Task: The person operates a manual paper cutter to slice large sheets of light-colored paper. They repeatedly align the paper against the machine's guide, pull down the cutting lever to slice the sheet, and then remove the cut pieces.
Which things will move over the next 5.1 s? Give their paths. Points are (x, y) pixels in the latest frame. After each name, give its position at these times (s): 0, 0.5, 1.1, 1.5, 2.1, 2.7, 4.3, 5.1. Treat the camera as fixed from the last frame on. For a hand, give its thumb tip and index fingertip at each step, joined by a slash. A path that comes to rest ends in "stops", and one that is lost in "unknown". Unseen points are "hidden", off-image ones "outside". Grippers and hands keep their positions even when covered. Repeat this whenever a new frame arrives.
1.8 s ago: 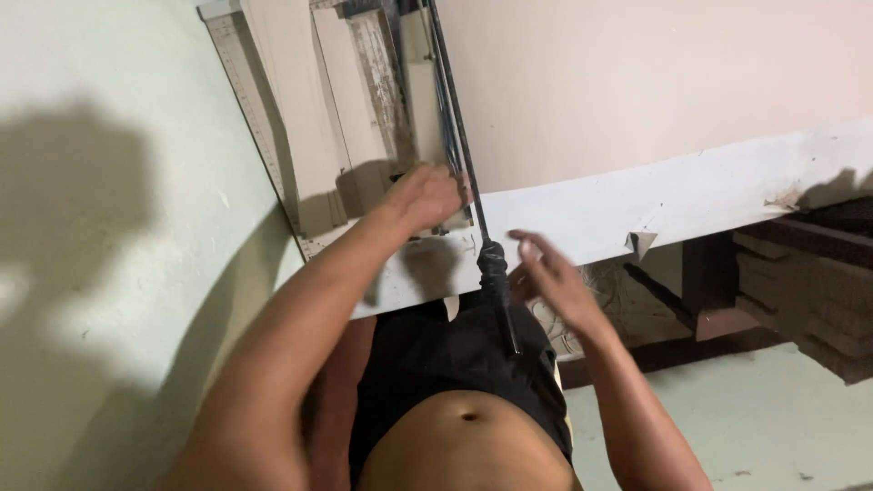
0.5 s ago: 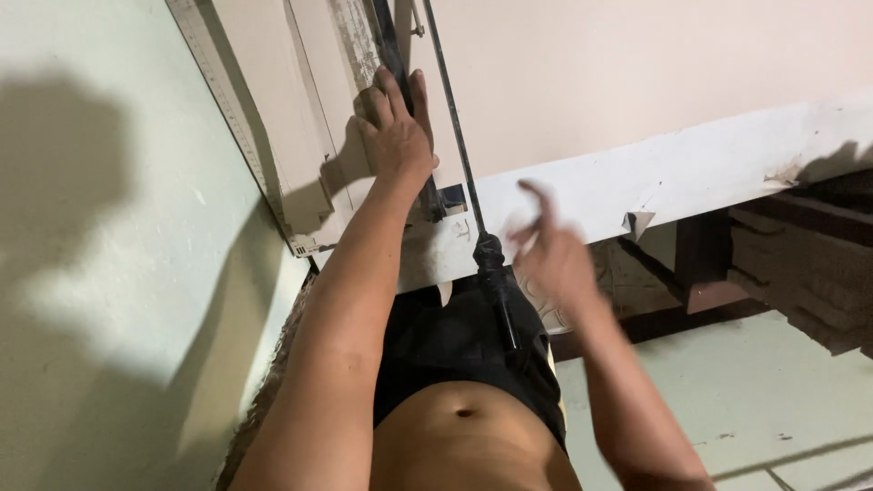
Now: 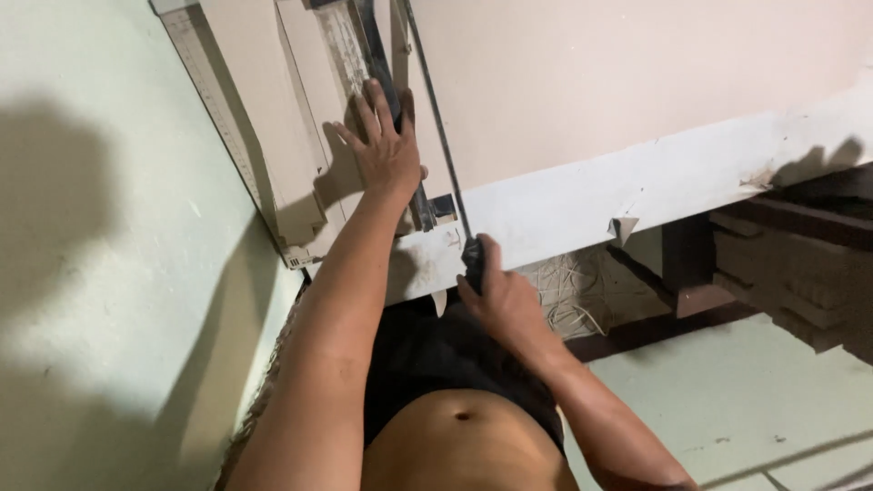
large beige paper sheet: (628, 65) (628, 65) (616, 86) (598, 86) (622, 85) stops
beige paper strip: (423, 95) (418, 98) (285, 101) (279, 107) (279, 107) hidden hidden hidden
beige paper strip: hidden hidden hidden hidden (427, 109) (417, 100) (272, 105) hidden
left hand: (420, 175)/(406, 91) (422, 135)/(426, 132) (344, 205)/(355, 189) (436, 176)/(406, 90) (431, 176)/(410, 95) (427, 189)/(439, 165) (418, 184)/(405, 99) (425, 207)/(413, 223)
right hand: (460, 281)/(481, 238) (483, 286)/(500, 240) (549, 188)/(550, 191) (522, 180)/(518, 184) (461, 262)/(477, 225) (496, 271)/(501, 233) (513, 199)/(507, 203) (542, 201)/(541, 202)

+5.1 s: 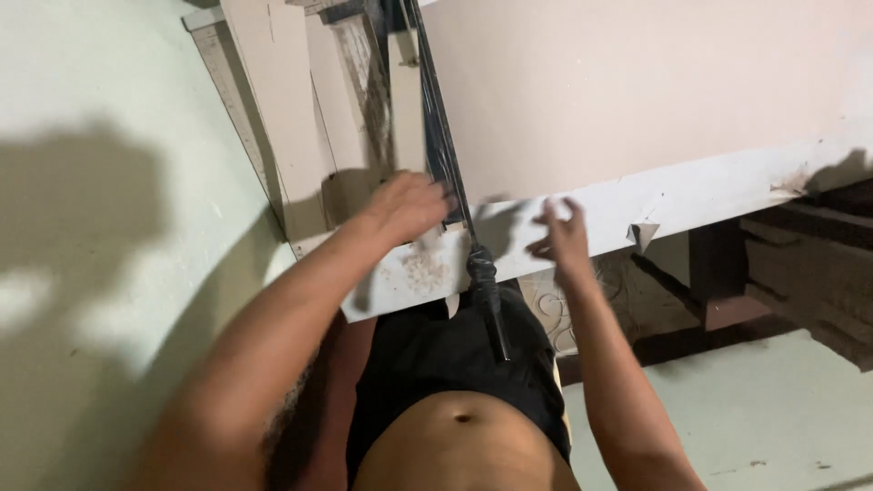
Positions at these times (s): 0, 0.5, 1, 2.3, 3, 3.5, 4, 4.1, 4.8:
black cutter lever with taped handle: (480, 265) (480, 265) (480, 265) (480, 265) (480, 265) (465, 247) (486, 262) stops
large beige paper sheet: (628, 79) (599, 81) (600, 78) (618, 54) (583, 79) (605, 74) (605, 74) (605, 74) (579, 78)
beige paper strip: (406, 112) (295, 112) (295, 112) hidden hidden hidden hidden hidden hidden
beige paper strip: hidden hidden hidden hidden hidden (421, 103) (408, 105) (346, 92) (292, 102)
left hand: (432, 206)/(420, 221) (405, 175)/(408, 131) (433, 177)/(414, 92) (344, 94)/(251, 35) (441, 165)/(413, 81) (429, 170)/(413, 88) (432, 187)/(424, 195) (394, 197)/(389, 205) (437, 177)/(416, 97)
right hand: (548, 200)/(548, 201) (528, 185)/(526, 190) (465, 264)/(498, 208) (595, 155)/(592, 173) (549, 174)/(545, 188) (471, 270)/(479, 230) (517, 225)/(520, 214) (544, 184)/(553, 192) (522, 184)/(517, 202)

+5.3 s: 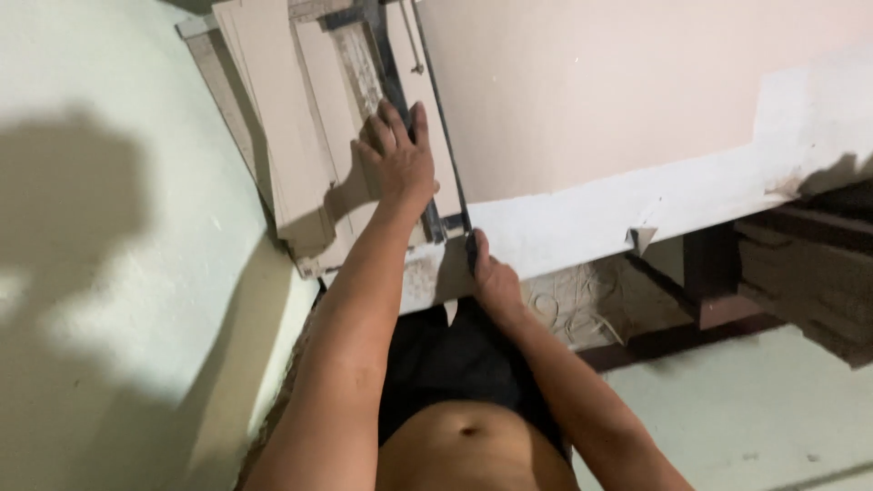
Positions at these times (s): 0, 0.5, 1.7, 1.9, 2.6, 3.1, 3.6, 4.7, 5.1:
black cutter lever with taped handle: (472, 248) (484, 271) stops
large beige paper sheet: (593, 85) (593, 85) (753, 66) (688, 87) (603, 123) (575, 100) (584, 93) (584, 93) (593, 78)
beige paper strip: (430, 109) (396, 123) (290, 129) (290, 129) (290, 129) (290, 129) (290, 129) hidden hidden
left hand: (430, 187)/(413, 107) (428, 220)/(419, 231) (372, 247)/(314, 209) (405, 318)/(361, 284) (420, 277)/(411, 244) (444, 193)/(418, 118) (421, 185)/(415, 109) (328, 196)/(334, 181) (324, 193)/(254, 156)
right hand: (478, 274)/(479, 234) (536, 244)/(538, 226) outside (732, 67)/(770, 34) (547, 223)/(552, 227) (527, 190)/(527, 195) (465, 302)/(495, 243) (521, 198)/(520, 197) (459, 238)/(461, 220)

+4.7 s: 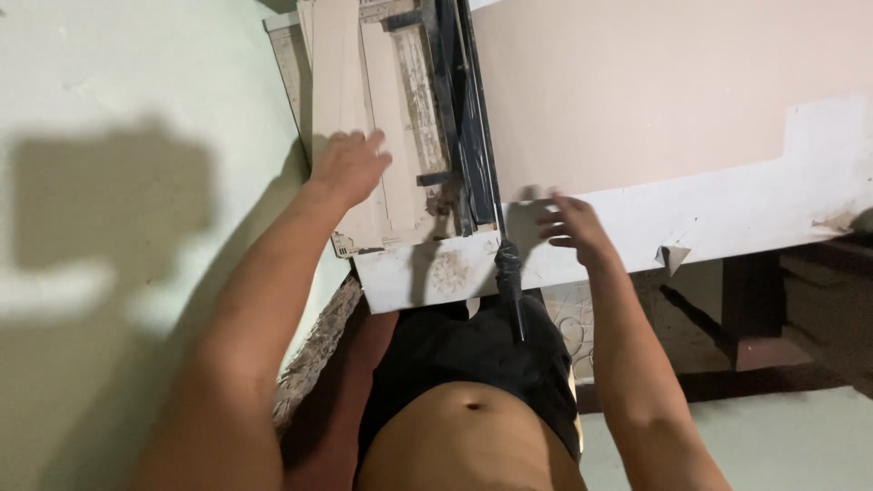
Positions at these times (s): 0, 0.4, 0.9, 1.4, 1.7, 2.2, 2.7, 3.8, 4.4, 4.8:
large beige paper sheet: (630, 89) (630, 87) (632, 99) (593, 134) (592, 107) (596, 96) stops
beige paper strip: hidden hidden hidden hidden hidden hidden (466, 116) (343, 107) stops
beige paper strip: hidden hidden hidden hidden hidden hidden hidden hidden (469, 100) (422, 112)
left hand: (372, 178)/(379, 165) (369, 174)/(314, 134) (376, 175)/(339, 132) (463, 170)/(454, 114) (468, 185)/(461, 114) (464, 184)/(459, 111) (476, 161)/(482, 144) (462, 182)/(460, 106) (464, 180)/(464, 112) (464, 207)/(449, 217)
right hand: (551, 197)/(551, 199) (488, 234)/(492, 219) (593, 190)/(601, 202) (552, 224)/(552, 230) (550, 200)/(547, 210) (484, 285)/(516, 237) (495, 301)/(532, 245) (538, 197)/(536, 222) (490, 283)/(516, 237) (558, 240)/(552, 237)

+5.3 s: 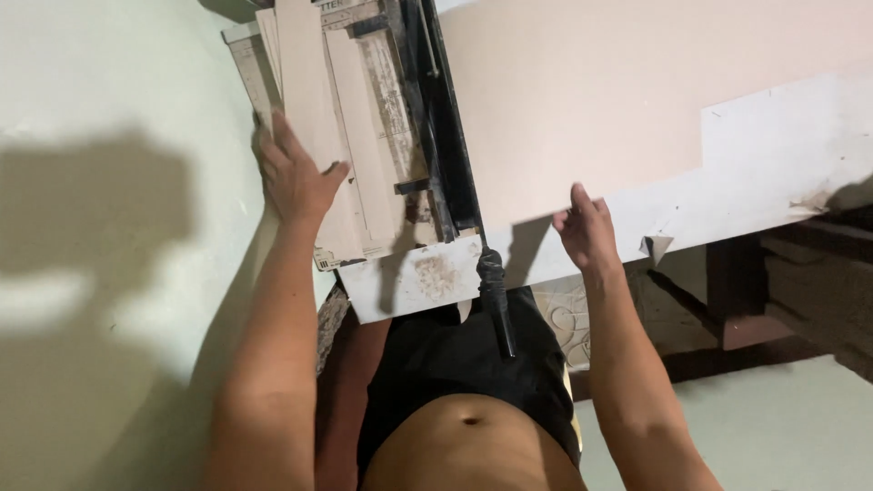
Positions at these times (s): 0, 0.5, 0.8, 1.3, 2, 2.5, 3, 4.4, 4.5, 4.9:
black cutter lever with taped handle: (491, 267) (491, 267) (491, 267) (490, 267) (493, 268) (493, 268) (483, 243) (496, 265) (496, 265) (491, 260)
large beige paper sheet: (576, 101) (554, 98) (553, 94) (553, 94) (554, 99) (535, 92) stops
beige paper strip: hidden hidden hidden (450, 111) (311, 93) (315, 102) (315, 102) hidden hidden hidden
left hand: (347, 165)/(285, 112) (454, 164)/(427, 91) (444, 178)/(434, 95) (438, 163)/(446, 108) (364, 194)/(389, 176) (446, 188)/(430, 112) (446, 185)/(433, 110) (452, 190)/(438, 112) stops
right hand: (574, 192)/(578, 203) (533, 188)/(523, 200) (499, 229)/(510, 212) (473, 291)/(500, 244) (558, 197)/(562, 210) (517, 200)/(515, 222) (477, 271)/(493, 234) (517, 202)/(512, 220) (485, 263)/(514, 222) (486, 290)/(505, 238)

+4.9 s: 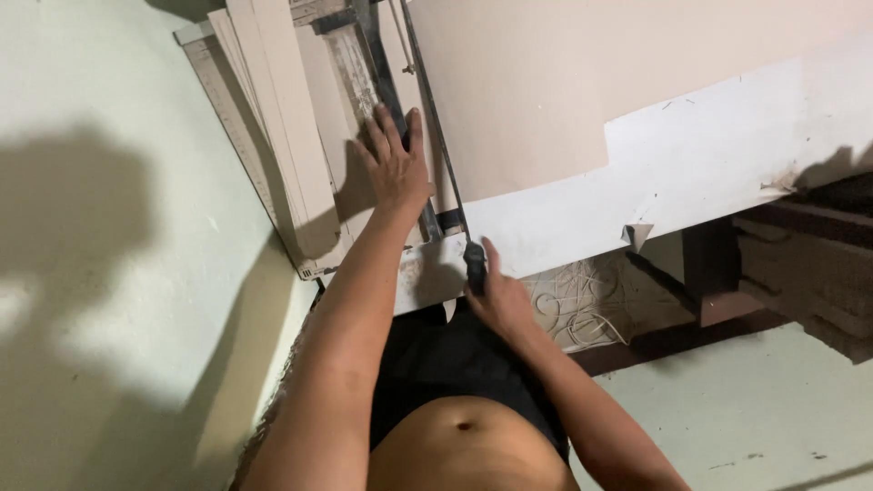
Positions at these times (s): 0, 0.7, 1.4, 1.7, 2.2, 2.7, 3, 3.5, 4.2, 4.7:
large beige paper sheet: (513, 87) (519, 90) (488, 92) (498, 92) (498, 92) (498, 92) (507, 88) (477, 99) (492, 95) (492, 95)
beige paper strip: (419, 102) (286, 106) (281, 111) (281, 111) (281, 111) (281, 111) hidden hidden hidden hidden
beige paper strip: hidden hidden hidden hidden (424, 109) (371, 107) (286, 91) (286, 113) stops
beige paper strip: hidden hidden hidden hidden hidden hidden hidden hidden (426, 115) (374, 111)
left hand: (428, 187)/(414, 111) (361, 170)/(345, 107) (430, 149)/(391, 79) (429, 175)/(407, 96) (427, 176)/(409, 95) (412, 203)/(406, 208) (315, 194)/(341, 185) (441, 193)/(413, 119) (434, 194)/(414, 117) (412, 213)/(409, 218)
right hand: (471, 290)/(488, 236) (532, 189)/(549, 194) (500, 189)/(492, 202) (492, 195)/(493, 219) (470, 267)/(480, 231) (521, 235)/(515, 232) (539, 178)/(537, 193) (500, 197)/(497, 206) (475, 272)/(483, 232) (515, 226)/(519, 222)

